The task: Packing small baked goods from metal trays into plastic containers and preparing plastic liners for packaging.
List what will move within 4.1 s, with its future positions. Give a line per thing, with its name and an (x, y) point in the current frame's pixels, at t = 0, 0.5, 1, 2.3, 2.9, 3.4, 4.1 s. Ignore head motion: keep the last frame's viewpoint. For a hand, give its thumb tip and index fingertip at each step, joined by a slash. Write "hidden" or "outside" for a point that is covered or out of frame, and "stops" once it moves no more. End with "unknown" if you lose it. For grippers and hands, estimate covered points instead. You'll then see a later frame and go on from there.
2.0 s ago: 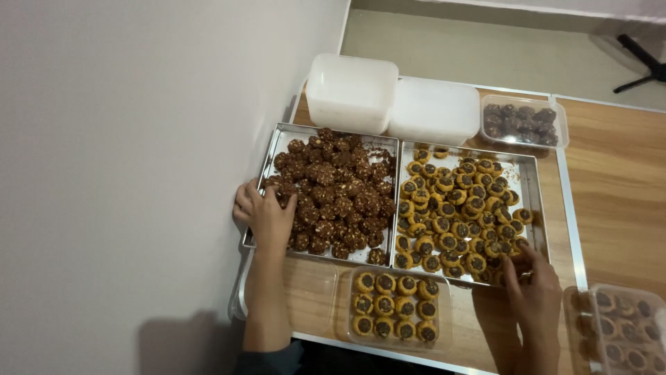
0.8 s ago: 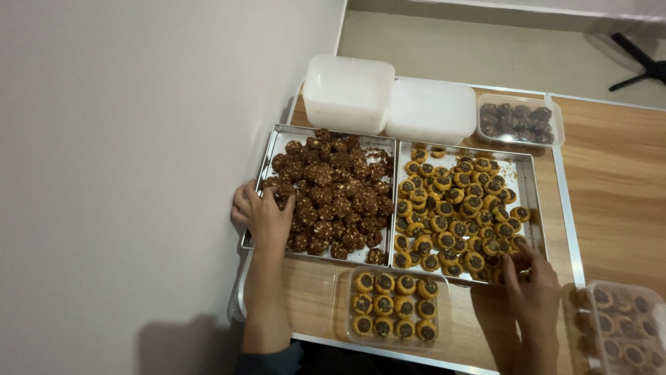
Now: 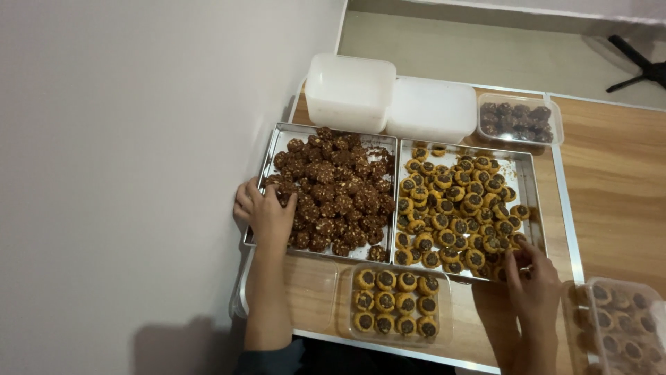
right hand: (509, 255)/(519, 240) (509, 255)/(519, 239) (510, 254)/(520, 240) (494, 213)/(511, 203) (492, 213)/(510, 201) (494, 215)/(513, 199) (505, 214)/(526, 199)

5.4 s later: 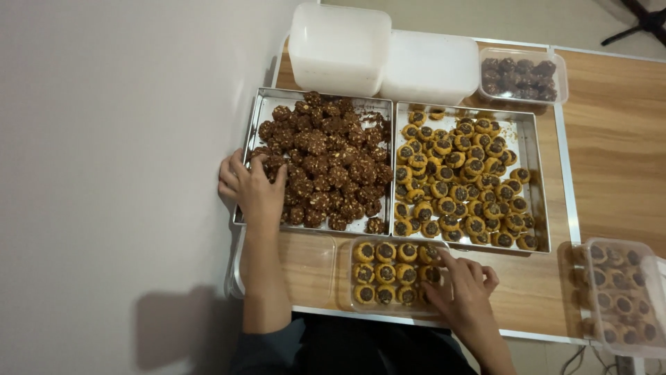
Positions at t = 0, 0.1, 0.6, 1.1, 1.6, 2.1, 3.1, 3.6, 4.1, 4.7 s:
right hand: (426, 289)/(437, 251) (428, 287)/(445, 249) (422, 288)/(443, 246) (420, 285)/(441, 244) (422, 283)/(440, 244) (483, 228)/(498, 201) (479, 213)/(494, 190) (479, 210)/(491, 186) (480, 215)/(496, 190) (480, 215)/(497, 183)

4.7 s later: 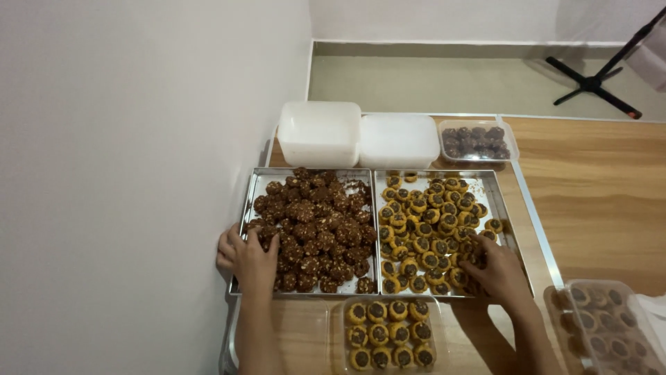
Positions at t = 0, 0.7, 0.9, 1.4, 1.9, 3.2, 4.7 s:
yellow thumbprint cookie with chocolate center: hidden (472, 254) (478, 255) (481, 249) (428, 291) hidden (358, 355)
right hand: (462, 265)/(471, 233) (463, 264)/(475, 233) (464, 262)/(477, 234) (465, 258)/(482, 232) (424, 309)/(421, 273) (363, 359)/(345, 347) (428, 345)/(422, 321)

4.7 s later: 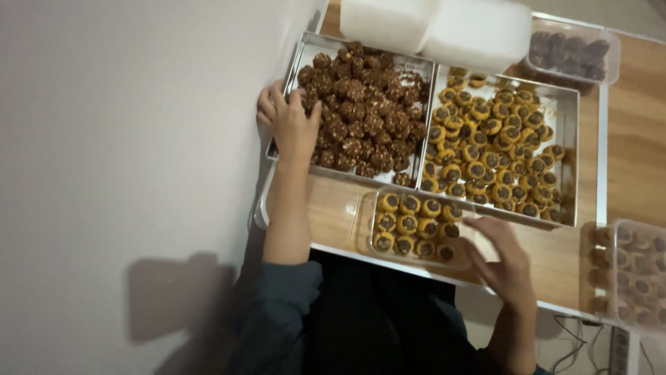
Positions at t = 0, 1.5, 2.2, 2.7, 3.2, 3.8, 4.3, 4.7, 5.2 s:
yellow thumbprint cookie with chocolate center: hidden (549, 184) (441, 246) (419, 244) (420, 247) (417, 249) (413, 249) stops
left hand: (319, 103)/(301, 97) (378, 169)/(377, 159) (369, 170)/(370, 166) (370, 173)/(372, 168) (369, 174)/(369, 168) (376, 184)/(379, 179) (393, 244)/(390, 229) (399, 248)/(398, 238) (405, 243)/(402, 231)
right hand: (461, 243)/(464, 220) (534, 180)/(553, 185) (420, 251)/(441, 226) (403, 247)/(418, 223) (413, 252)/(421, 229) (405, 266)/(423, 244) (403, 268)/(414, 243) (409, 267)/(422, 246) (401, 324)/(396, 316)

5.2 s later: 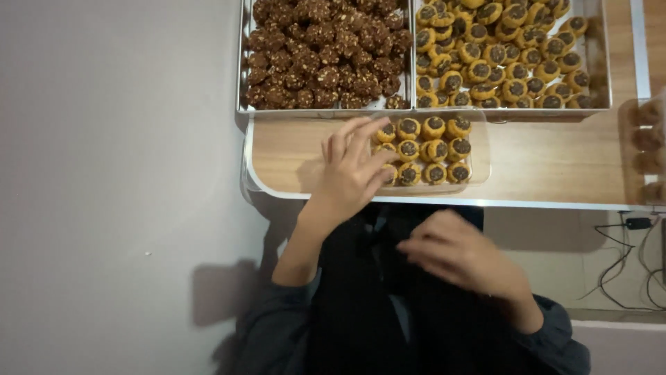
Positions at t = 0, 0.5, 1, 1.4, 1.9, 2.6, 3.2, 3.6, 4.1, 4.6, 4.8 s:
yellow thumbprint cookie with chocolate center: hidden hidden hidden hidden hidden hidden (513, 81) (481, 133) (435, 171) stops
left hand: (398, 170)/(394, 158) (404, 155)/(399, 148) (392, 153)/(392, 149) (397, 183)/(397, 166) (402, 180)/(396, 169) (373, 136)/(382, 129) (373, 140)/(384, 133) (370, 141)/(381, 133) (395, 154)/(402, 144) (418, 164)/(415, 159) (422, 169)/(418, 163)
right hand: (410, 257)/(402, 249) (390, 268)/(399, 267) (440, 269)/(422, 249) (434, 197)/(435, 171) (411, 206)/(417, 173) (507, 95)/(538, 76) (492, 91)/(515, 87) (473, 153)/(488, 118) (430, 187)/(442, 148) (432, 186)/(436, 143) (432, 185)/(435, 141)

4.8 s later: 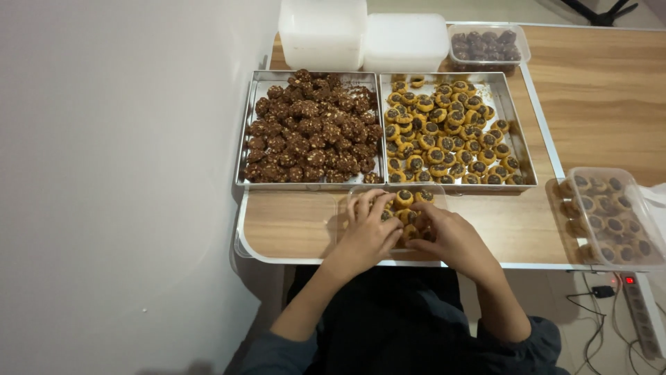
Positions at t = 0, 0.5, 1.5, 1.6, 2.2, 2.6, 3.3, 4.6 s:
left hand: (400, 234)/(396, 228) (390, 228)/(390, 225) (386, 221)/(389, 219) (391, 219)/(392, 217) (390, 222)/(393, 221) (385, 221)/(389, 216) (384, 219)/(386, 219) (387, 231)/(392, 231)
right hand: (410, 248)/(410, 209) (426, 218)/(418, 195) (417, 219)/(409, 189) (409, 223)/(406, 187) (403, 227)/(407, 184) (403, 227)/(408, 177) (404, 222)/(413, 189) (428, 232)/(430, 184)

